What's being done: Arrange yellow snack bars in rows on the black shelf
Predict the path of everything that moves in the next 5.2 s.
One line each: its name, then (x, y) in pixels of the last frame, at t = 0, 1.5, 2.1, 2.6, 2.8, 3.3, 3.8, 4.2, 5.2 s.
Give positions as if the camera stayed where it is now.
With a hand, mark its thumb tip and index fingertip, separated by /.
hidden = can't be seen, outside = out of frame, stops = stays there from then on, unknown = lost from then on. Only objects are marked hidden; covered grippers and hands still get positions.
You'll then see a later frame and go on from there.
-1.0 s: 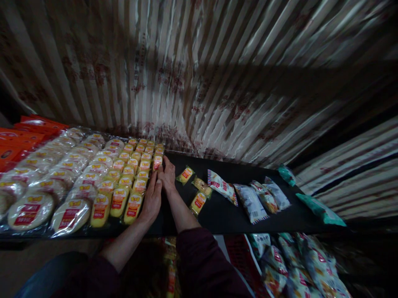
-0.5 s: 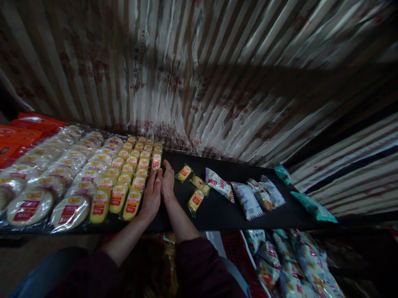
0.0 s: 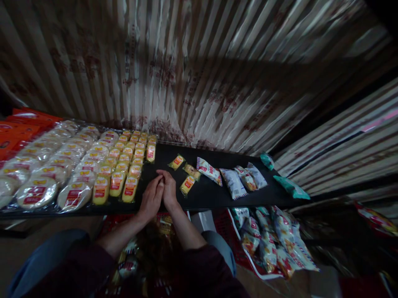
white printed snack bag: hidden outside outside (134, 295) (133, 292) (125, 292) (120, 293) stops
left hand: (160, 184)/(164, 177) (134, 270)/(138, 255) (139, 268)/(139, 267) (107, 267)/(114, 259) (114, 261)/(118, 255) (132, 220)/(132, 224) (117, 289)/(118, 289) (118, 280)/(114, 282) (146, 231)/(147, 219)
right hand: (162, 180)/(156, 173) (156, 241)/(158, 231) (154, 242)/(149, 243) (139, 284)/(135, 269) (139, 292)/(133, 273) (125, 288)/(124, 265) (138, 270)/(135, 261) (139, 271)/(140, 267) (163, 219)/(160, 220)

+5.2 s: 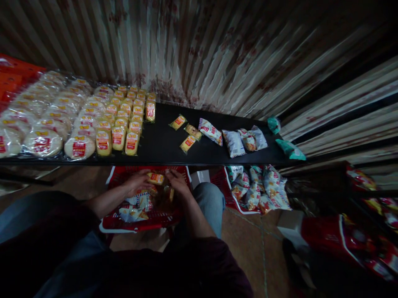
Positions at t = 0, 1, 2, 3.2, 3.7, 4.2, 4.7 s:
yellow snack bar with red label: (155, 178) (167, 166) (172, 164) (169, 151) (166, 142) (162, 132) (156, 119)
left hand: (151, 179)/(152, 172) (163, 174)/(164, 169) (172, 168)/(172, 167) (169, 157)/(169, 157) (164, 151)/(163, 149) (158, 149)/(161, 139) (158, 140)/(161, 129)
right hand: (166, 171)/(163, 172) (173, 170)/(169, 163) (178, 166)/(179, 161) (179, 165)/(177, 157) (166, 156)/(166, 149) (163, 143)/(163, 136) (159, 130)/(159, 125)

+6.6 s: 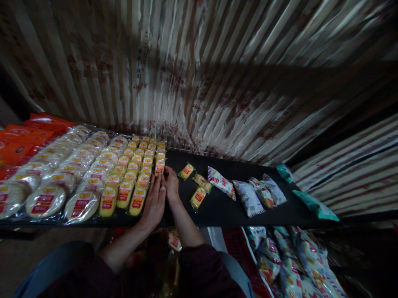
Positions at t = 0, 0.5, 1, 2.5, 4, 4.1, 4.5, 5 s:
left hand: (163, 186)/(162, 175) (163, 187)/(162, 176) (162, 186)/(160, 175) (168, 201)/(171, 194) (143, 267)/(149, 247) (148, 262)/(151, 246) (155, 250)/(153, 239) (149, 255)/(156, 242)
right hand: (162, 174)/(163, 167) (161, 170)/(166, 163) (160, 170)/(163, 163) (171, 186)/(165, 183) unknown

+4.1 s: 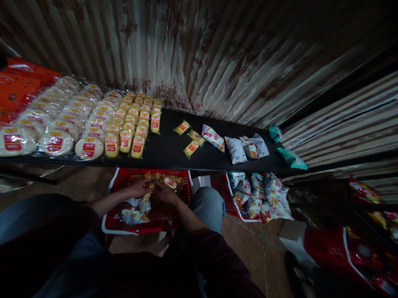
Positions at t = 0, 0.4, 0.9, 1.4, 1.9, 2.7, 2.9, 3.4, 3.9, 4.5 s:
yellow snack bar with red label: (150, 187) (153, 186) (153, 187) (154, 187) (159, 183) (171, 172) (171, 168) (172, 168) (173, 168) (177, 161)
left hand: (152, 191)/(153, 184) (156, 181)/(154, 177) (152, 185)/(157, 179) (155, 182)/(158, 179) (155, 175)/(159, 174) (168, 171)/(168, 169) (169, 164)/(169, 165) (171, 159)/(171, 164) (170, 157)/(169, 162) (174, 167)/(173, 166)
right hand: (150, 191)/(149, 188) (153, 183)/(153, 182) (155, 187)/(154, 179) (158, 182)/(157, 180) (164, 185)/(161, 178) (174, 176)/(177, 175) (180, 172)/(178, 173) (179, 173)/(179, 170) (179, 173)/(177, 168) (180, 169)/(183, 167)

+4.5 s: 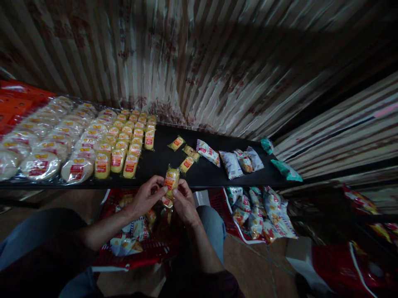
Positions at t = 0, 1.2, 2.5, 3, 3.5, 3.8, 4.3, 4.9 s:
yellow snack bar with red label: (171, 181) (158, 164) (161, 164) (161, 164) (163, 163) (161, 158) (155, 148) (149, 146)
left hand: (168, 188)/(167, 186) (157, 168)/(160, 166) (161, 166)/(160, 167) (157, 167)/(156, 168) (156, 171)/(159, 165) (154, 168)/(157, 160) (153, 166)/(154, 154) (153, 162)/(154, 154)
right hand: (174, 191)/(177, 187) (164, 183)/(160, 174) (164, 180)/(165, 169) (163, 177)/(166, 167) (165, 174)/(166, 165) (163, 168)/(163, 161) (159, 158)/(158, 157) (157, 156)/(154, 154)

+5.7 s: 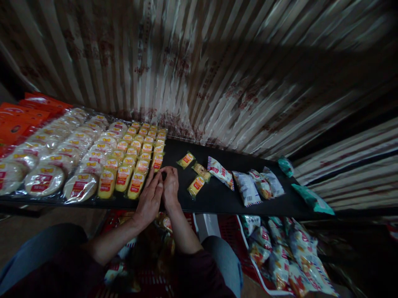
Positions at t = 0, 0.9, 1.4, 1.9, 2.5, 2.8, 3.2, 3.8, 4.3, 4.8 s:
yellow snack bar with red label: hidden hidden hidden hidden hidden hidden hidden (144, 240) (164, 234) (162, 225)
left hand: (162, 183)/(163, 172) (161, 182)/(160, 171) (160, 181)/(162, 171) (163, 187)/(167, 180) (163, 228)/(165, 237) (152, 245)/(159, 246) (144, 225)/(148, 214) (146, 239)/(153, 234) (159, 229)/(168, 210) (160, 215)/(160, 226)
right hand: (164, 176)/(160, 172) (165, 169)/(164, 157) (165, 163)/(165, 150) (171, 178)/(166, 169) (172, 221)/(162, 211) (161, 233)/(152, 227) (150, 231)/(146, 228) (155, 230)/(152, 233) (180, 226)/(171, 214) (176, 236)/(167, 216)

